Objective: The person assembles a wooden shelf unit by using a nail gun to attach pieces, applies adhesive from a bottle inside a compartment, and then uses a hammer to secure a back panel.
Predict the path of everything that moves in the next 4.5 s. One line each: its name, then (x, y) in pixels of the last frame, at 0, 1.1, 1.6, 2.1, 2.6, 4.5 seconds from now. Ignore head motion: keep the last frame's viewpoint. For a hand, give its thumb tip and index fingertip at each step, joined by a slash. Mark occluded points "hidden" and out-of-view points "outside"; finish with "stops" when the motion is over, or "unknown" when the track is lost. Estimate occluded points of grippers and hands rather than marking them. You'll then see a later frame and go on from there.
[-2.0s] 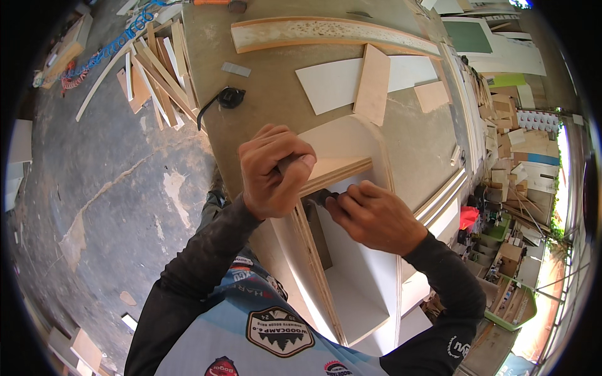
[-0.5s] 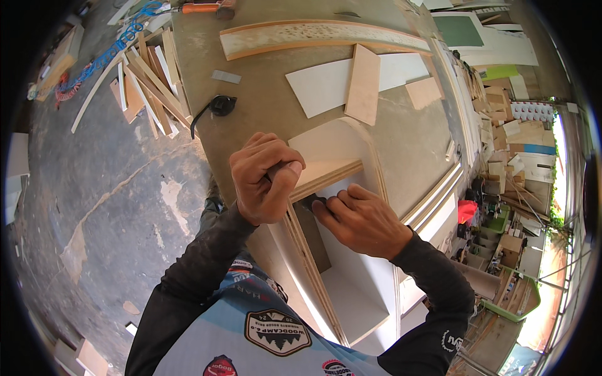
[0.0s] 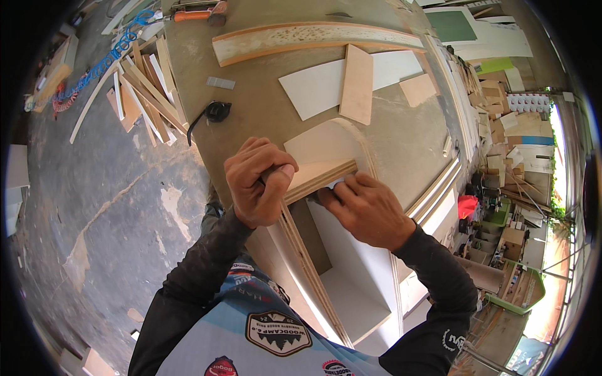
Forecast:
plywood shelf unit with white interior: (329, 249) (329, 254) (329, 255) (331, 247) (339, 240) (298, 273)
claw hammer with black and orange handle: (320, 197) (317, 203) (326, 196) (368, 213) (416, 195) (364, 201)
left hand: (283, 170)/(289, 166) (283, 173)/(290, 170) (280, 176)/(286, 172) (266, 179)/(274, 172) (246, 192)/(253, 187) (188, 191)/(181, 194)
right hand: (338, 213)/(332, 202) (331, 219)/(323, 206) (332, 212)/(324, 199) (385, 252)/(389, 229) (414, 209)/(421, 201) (389, 359)/(395, 358)

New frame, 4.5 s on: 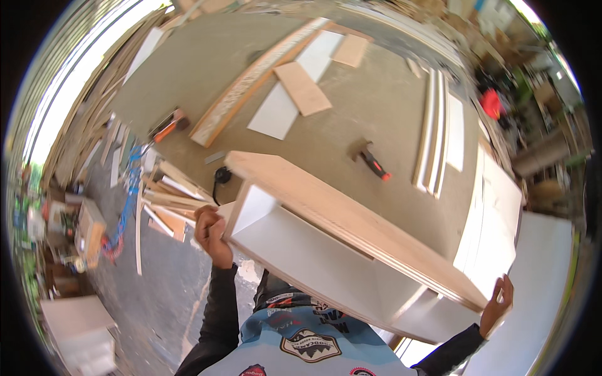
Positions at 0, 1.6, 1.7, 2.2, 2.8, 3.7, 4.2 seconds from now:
plywood shelf unit with white interior: (353, 249) (360, 229) (353, 225) stops
claw hammer with black and orange handle: (373, 162) (373, 162) (373, 162) (376, 158) (374, 128) (294, 165) (296, 167)
left hand: (221, 223)/(218, 228) (251, 229)/(252, 224) (228, 229)/(229, 226) (286, 204)/(283, 194) (293, 204)/(291, 201) stops
right hand: (495, 283)/(502, 279) (428, 183)/(428, 179) (394, 170)/(396, 167) (384, 170)/(392, 162) (418, 115)/(413, 116) (312, 148)/(314, 153) (312, 157)/(312, 163)

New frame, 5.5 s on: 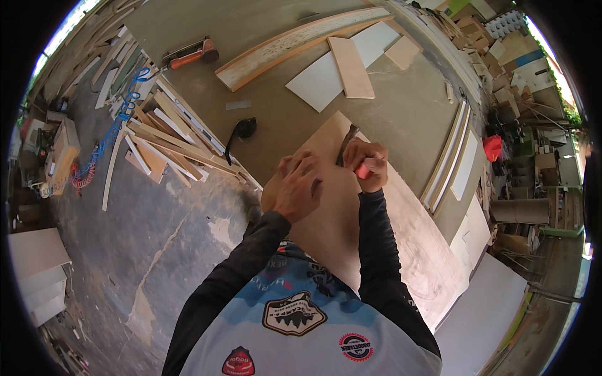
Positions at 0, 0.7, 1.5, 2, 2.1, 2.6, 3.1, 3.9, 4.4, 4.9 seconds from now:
claw hammer with black and orange handle: (354, 155) (400, 142) (341, 187) (359, 185) (359, 186) (356, 187) (364, 186) (351, 184) (394, 204) (390, 210)
left hand: (318, 186)/(318, 182) (318, 184)/(318, 180) (309, 188)/(315, 174) (315, 188)/(321, 179) (314, 184)/(320, 176) (313, 179)/(319, 175) (295, 191)/(301, 186) (312, 196)/(316, 182) (315, 185)/(320, 176) (310, 184)/(313, 181)
right hand: (371, 161)/(356, 166) (434, 149)/(423, 148) (362, 188)/(340, 184) (393, 189)/(373, 184) (383, 190)/(366, 184) (382, 187)/(365, 184) (390, 186)/(373, 184) (386, 186)/(367, 192) (433, 210)/(417, 213) (423, 219)/(411, 221)

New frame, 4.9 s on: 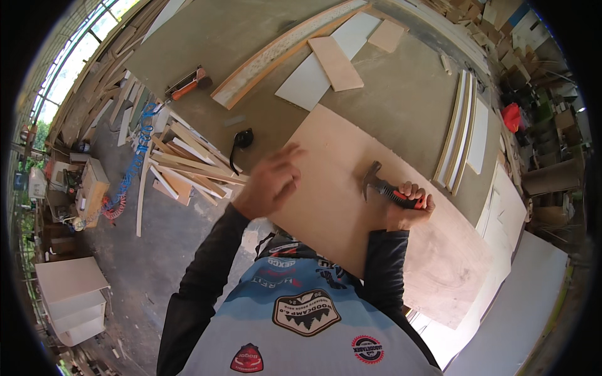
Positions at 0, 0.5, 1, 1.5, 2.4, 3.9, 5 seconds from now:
claw hammer with black and orange handle: (390, 192) (386, 193) (388, 196) (288, 209) (192, 250) hidden (138, 361)
left hand: (295, 176)/(296, 173) (225, 281)/(226, 283) (260, 313)/(262, 316) (235, 311)/(237, 313) (231, 332)/(237, 330) outside outside
right hand: (432, 196)/(418, 201) (422, 195)/(415, 199) (386, 209)/(397, 199) (284, 212)/(282, 200) (192, 253)/(197, 248) (146, 334)/(146, 327) (140, 364)/(140, 360)

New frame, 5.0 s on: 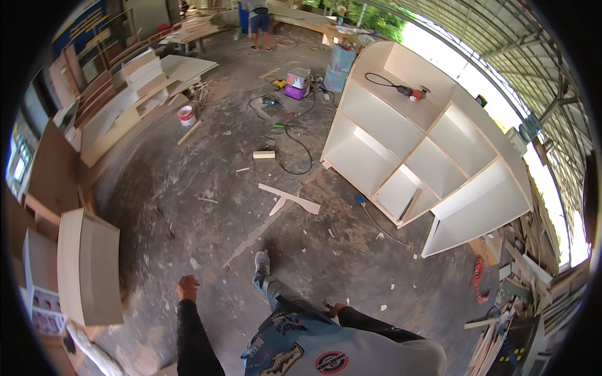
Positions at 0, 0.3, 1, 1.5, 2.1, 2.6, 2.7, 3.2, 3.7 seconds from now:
claw hammer with black and orange handle: (331, 307) (302, 259) (283, 177) (306, 158) (313, 79) (298, 66) (296, 67) (305, 79) (314, 64)
left hand: (192, 278)/(195, 280) (205, 289)/(203, 290) (174, 208)/(172, 209) (234, 91)/(235, 94) (308, 72)/(309, 79) (299, 62)/(299, 64) (297, 64)/(296, 65) (300, 77)/(301, 78) (310, 61)/(307, 64)
right hand: (325, 313)/(332, 312) (295, 261)/(302, 263) (276, 176)/(283, 184) (301, 154)/(302, 164) (313, 77)/(314, 83) (322, 63)/(323, 66) (330, 63)/(331, 66) (342, 61)/(346, 60) (333, 57)/(335, 57)

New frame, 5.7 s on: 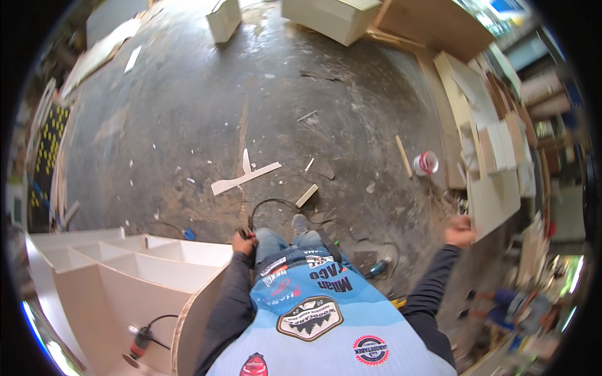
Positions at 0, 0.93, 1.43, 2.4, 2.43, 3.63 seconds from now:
claw hammer with black and orange handle: (247, 240) (164, 179) (144, 151) (121, 111) (122, 110) (69, 114)
red-handled pliers: hidden (258, 128) (233, 53) hidden hidden hidden
left hand: (256, 241)/(250, 234) (170, 175)/(166, 174) (160, 139)/(158, 145) (123, 103)/(124, 112) (124, 101)/(125, 110) (69, 109)/(69, 116)
right hand: (481, 222)/(469, 221) (266, 138)/(267, 146) (240, 62)/(244, 65) (141, 62)/(144, 62) (139, 62)/(142, 62) (89, 78)/(91, 78)

